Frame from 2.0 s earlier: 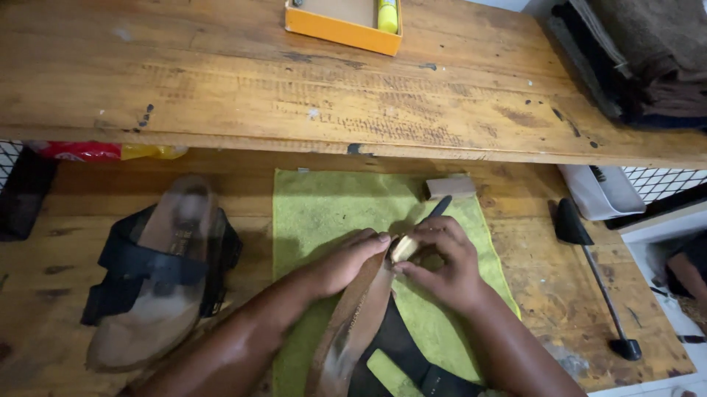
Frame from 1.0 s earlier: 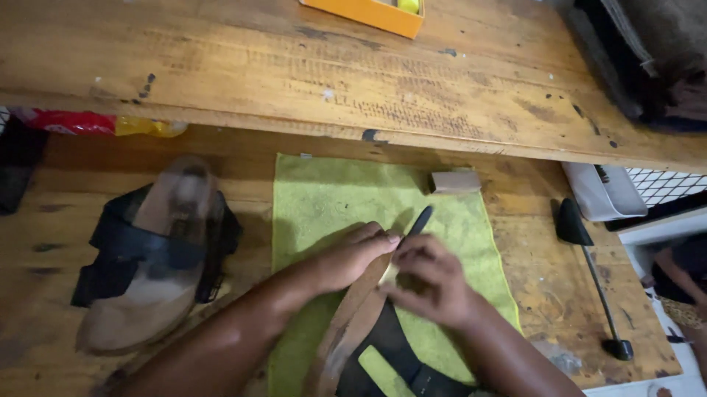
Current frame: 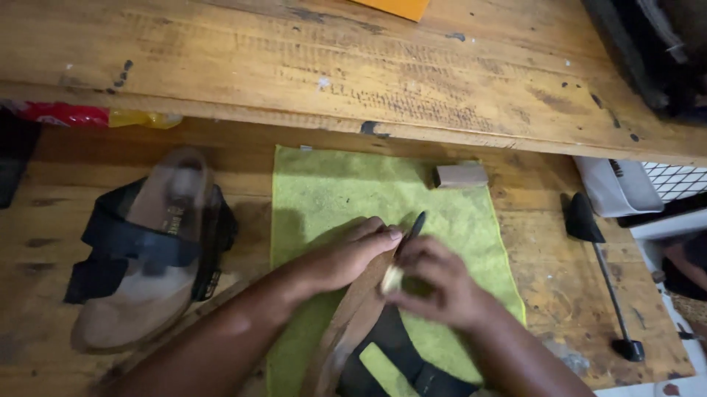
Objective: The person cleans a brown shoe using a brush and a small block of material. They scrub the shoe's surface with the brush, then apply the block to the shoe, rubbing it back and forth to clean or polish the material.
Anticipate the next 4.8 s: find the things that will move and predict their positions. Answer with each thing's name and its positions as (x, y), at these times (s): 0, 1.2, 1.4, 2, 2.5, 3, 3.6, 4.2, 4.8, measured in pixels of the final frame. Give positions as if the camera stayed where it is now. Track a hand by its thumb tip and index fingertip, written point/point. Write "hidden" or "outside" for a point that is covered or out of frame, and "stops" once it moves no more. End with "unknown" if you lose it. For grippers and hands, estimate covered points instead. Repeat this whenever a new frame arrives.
small brush with black handle and cream head: (399, 262) (399, 267) (400, 264) (401, 261) (413, 246) (397, 269) (395, 273) (397, 272) (401, 263)
left hand: (398, 233)/(377, 252) (398, 237)/(390, 255) (399, 237)/(390, 256) (396, 234)/(389, 255) (399, 233)/(393, 249) (397, 232)/(391, 253) (402, 235)/(380, 255) stops
right hand: (383, 295)/(395, 271) (379, 300)/(393, 278) (384, 298)/(399, 277) (383, 294)/(398, 274) (399, 276)/(406, 249) (382, 303)/(396, 283) (380, 309)/(389, 282) (383, 309)/(393, 281) (387, 297)/(399, 273)

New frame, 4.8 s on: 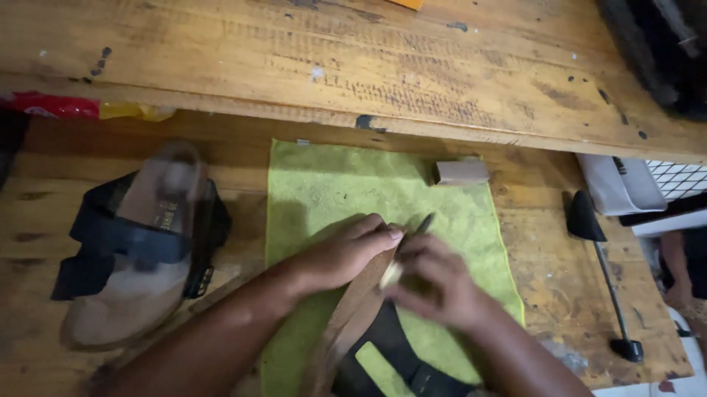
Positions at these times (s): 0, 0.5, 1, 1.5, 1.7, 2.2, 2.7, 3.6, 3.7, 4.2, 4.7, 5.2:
small brush with black handle and cream head: (399, 260) (393, 269) (412, 243) (408, 251) (387, 284) (408, 251) (413, 246) (419, 234) (409, 246) (413, 235) (399, 259) (392, 274)
right hand: (384, 295)/(396, 271) (373, 305)/(386, 275) (393, 273)/(409, 250) (387, 283)/(406, 262) (375, 321)/(380, 290) (388, 283)/(405, 260) (393, 271)/(410, 256) (400, 255)/(418, 239) (384, 273)/(405, 257) (395, 262)/(411, 241) (383, 295)/(393, 262) (375, 313)/(384, 281)

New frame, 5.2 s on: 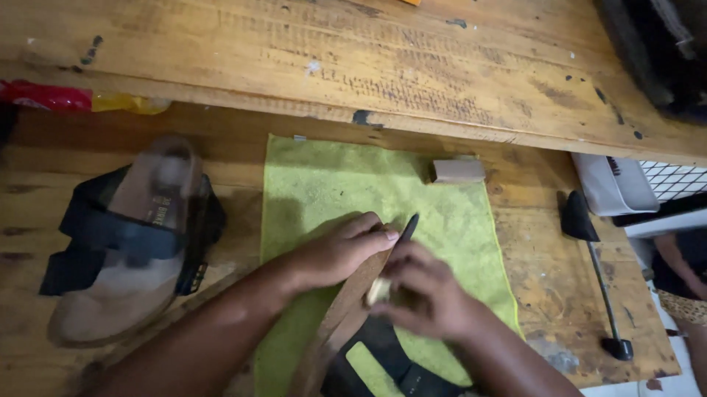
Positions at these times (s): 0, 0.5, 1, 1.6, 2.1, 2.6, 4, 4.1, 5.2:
small brush with black handle and cream head: (388, 272) (409, 241) (394, 261) (395, 259) (387, 271) (403, 250) (402, 245) (389, 266) (405, 242)
right hand: (370, 311)/(379, 279) (391, 271)/(401, 247) (382, 294)/(385, 272) (381, 291)/(388, 268) (376, 306)/(381, 277) (384, 277)/(400, 262) (386, 278)/(396, 255) (370, 297)/(383, 275) (389, 270)/(398, 246)

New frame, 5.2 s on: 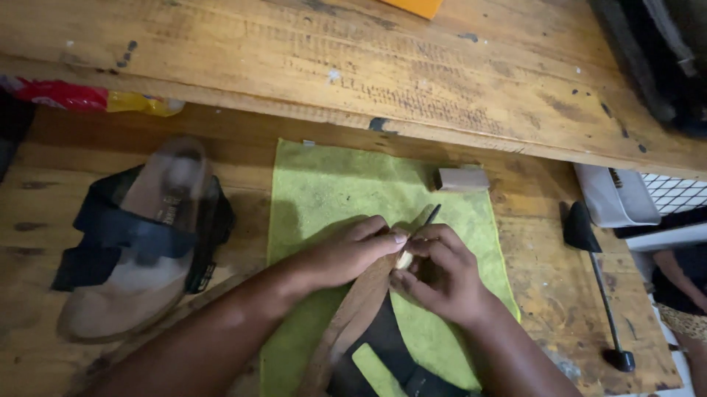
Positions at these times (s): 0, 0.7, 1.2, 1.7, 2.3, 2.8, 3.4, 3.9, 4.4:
small brush with black handle and cream head: (412, 247) (392, 275) (415, 247) (398, 267) (401, 265) (388, 288) (390, 288) (406, 258) (410, 248)
right hand: (396, 274)/(405, 251) (373, 301)/(386, 288) (394, 273)/(409, 248) (386, 296)/(394, 277) (384, 292)/(399, 281) (375, 322)/(377, 294) (373, 319)/(383, 301) (390, 285)/(404, 272) (395, 275)/(408, 262)

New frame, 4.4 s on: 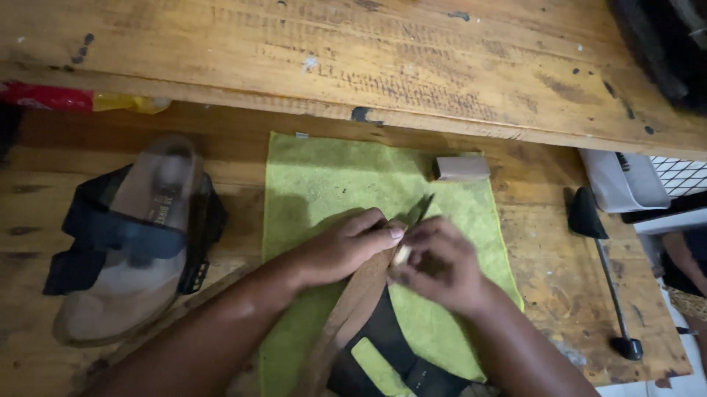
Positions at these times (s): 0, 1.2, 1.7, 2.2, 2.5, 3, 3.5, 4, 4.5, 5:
small brush with black handle and cream head: (408, 240) (405, 244) (409, 235) (409, 246) (413, 230) (413, 229) (420, 226) (408, 234) (415, 231) (432, 230)
left hand: (397, 230)/(390, 245) (397, 233)/(389, 243) (393, 230)/(387, 244) (396, 230)/(386, 242) (393, 227)/(382, 239) (388, 223)/(382, 235) (394, 229)/(384, 244) (395, 235)/(385, 246) (398, 233)/(387, 244) (407, 235)/(403, 253)
right hand: (392, 269)/(405, 254) (395, 266)/(402, 247) (388, 262)/(405, 220) (398, 278)/(411, 243) (394, 254)/(417, 227) (390, 252)/(410, 219) (399, 251)/(428, 225) (382, 264)/(411, 236) (396, 252)/(418, 222) (435, 227)/(433, 228)

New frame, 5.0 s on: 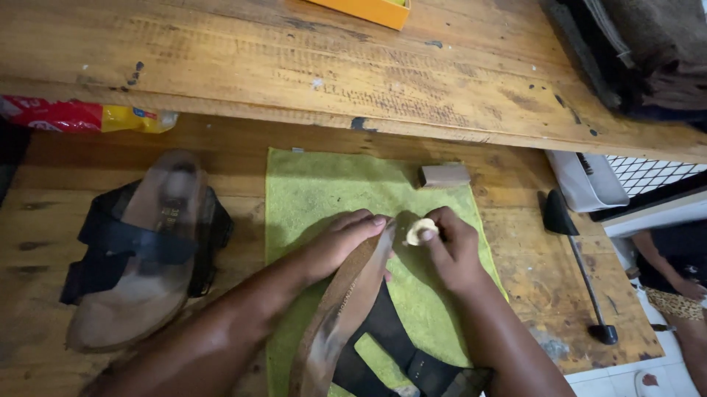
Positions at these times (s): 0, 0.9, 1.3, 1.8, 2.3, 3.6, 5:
small brush with black handle and cream head: (422, 232) (409, 239) (392, 259) (414, 241) (388, 264) (408, 248) (390, 269)
left hand: (401, 230)/(397, 249) (390, 230)/(388, 247) (390, 235)/(387, 253) (388, 233)/(386, 249) (384, 235)/(384, 259) (391, 241)/(383, 256) (407, 246)/(396, 254)
right hand: (424, 228)/(422, 230) (394, 252)/(420, 231) (376, 286)/(404, 259) (396, 256)/(424, 229) (374, 290)/(400, 251) (397, 269)/(408, 209) (374, 302)/(374, 219)

